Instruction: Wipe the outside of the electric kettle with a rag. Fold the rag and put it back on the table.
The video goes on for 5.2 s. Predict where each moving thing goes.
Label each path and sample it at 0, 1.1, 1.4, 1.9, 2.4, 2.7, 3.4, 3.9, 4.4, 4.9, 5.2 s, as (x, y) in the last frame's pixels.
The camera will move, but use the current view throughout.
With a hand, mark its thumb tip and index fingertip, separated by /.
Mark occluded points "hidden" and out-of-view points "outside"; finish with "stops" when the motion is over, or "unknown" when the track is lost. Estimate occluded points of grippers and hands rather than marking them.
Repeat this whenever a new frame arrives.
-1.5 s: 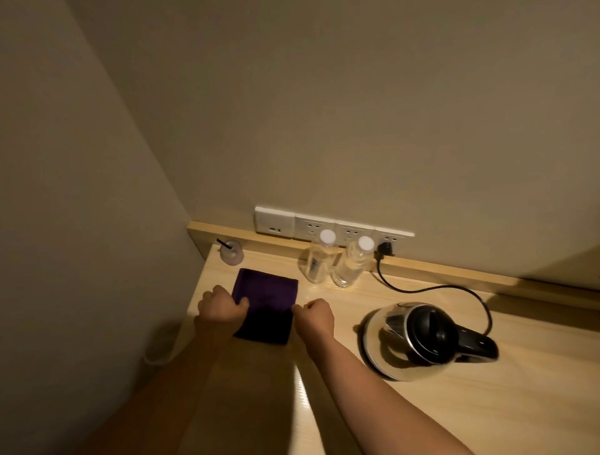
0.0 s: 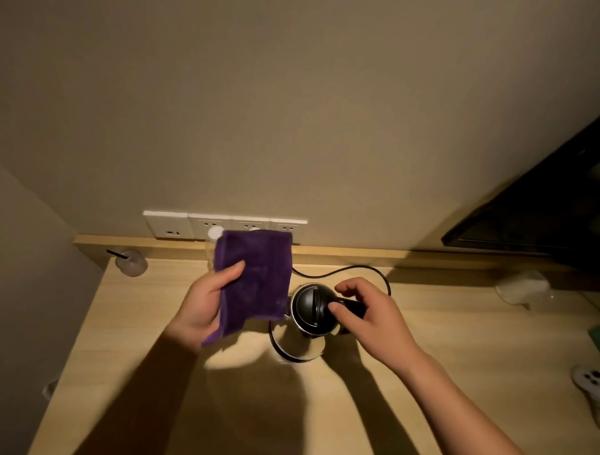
purple rag: (253, 280) (291, 283) (272, 306) (290, 328) (310, 351) (276, 325) (306, 273) (271, 303) (290, 340) (310, 412) (274, 421)
left hand: (243, 268)/(263, 260) (292, 278)/(305, 285) (272, 309)/(281, 304) unknown
right hand: (330, 305)/(331, 289) (321, 319)/(329, 295) (318, 321)/(328, 298) (320, 323)/(329, 303) (320, 322)/(328, 301) (320, 320)/(328, 299) (318, 322)/(327, 295) (320, 319)/(327, 293) (316, 319)/(329, 294) (321, 312)/(335, 284) (315, 340)/(295, 363)

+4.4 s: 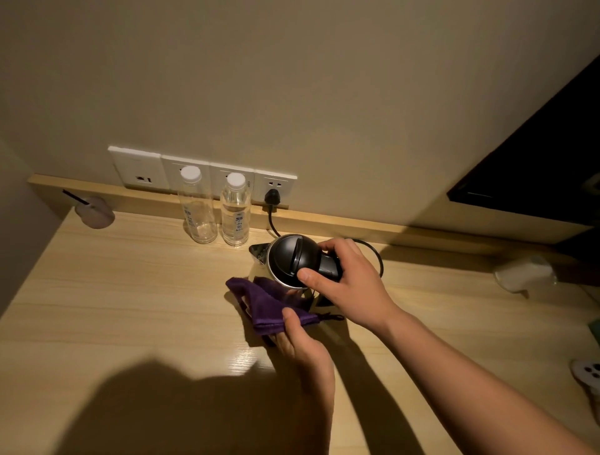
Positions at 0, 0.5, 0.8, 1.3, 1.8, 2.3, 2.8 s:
purple rag: (269, 304) (284, 375) (235, 373) (121, 304) (130, 267) (129, 260) (115, 255)
left hand: (288, 326)/(278, 316) (247, 357)/(281, 347) (173, 348)/(217, 335) (81, 287)/(100, 278) (99, 248)/(100, 248) (116, 266)/(113, 235) (103, 259)/(93, 226)
right hand: (299, 271)/(316, 251) (305, 264)/(323, 240) (294, 282)/(268, 311) (164, 275)/(158, 280) (158, 255)/(157, 258) (130, 270)/(149, 238) (112, 268)/(139, 226)

